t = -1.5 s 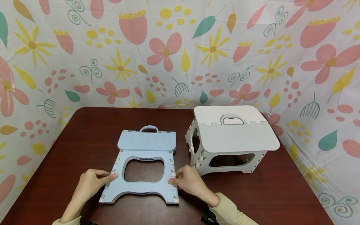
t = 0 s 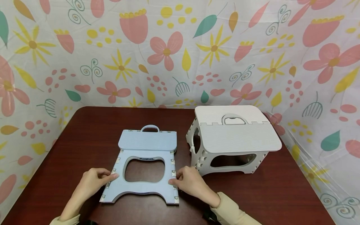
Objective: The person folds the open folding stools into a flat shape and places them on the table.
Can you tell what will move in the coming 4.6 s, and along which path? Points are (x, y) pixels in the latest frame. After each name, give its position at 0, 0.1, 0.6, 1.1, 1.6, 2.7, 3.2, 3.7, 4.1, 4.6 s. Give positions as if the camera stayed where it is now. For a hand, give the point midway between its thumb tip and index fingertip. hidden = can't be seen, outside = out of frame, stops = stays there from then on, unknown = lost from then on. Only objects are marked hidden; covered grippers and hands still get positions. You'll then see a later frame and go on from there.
left hand: (122, 175) (122, 175) (121, 174) (125, 170) (141, 169) (159, 167) (166, 171) (167, 173) (170, 172) (177, 168)
right hand: (178, 183) (179, 182) (184, 177) (193, 179) (203, 180) (224, 181) (233, 182) (234, 181) (242, 179) (250, 171)

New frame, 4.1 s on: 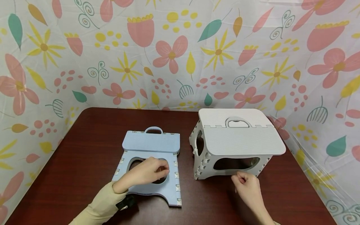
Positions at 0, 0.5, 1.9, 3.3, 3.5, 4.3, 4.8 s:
left hand: (173, 173) (180, 170) (198, 164) (207, 164) (207, 163) (208, 161) (209, 160)
right hand: (245, 182) (254, 175) (269, 161) (258, 162) (257, 161) (255, 162) (255, 165)

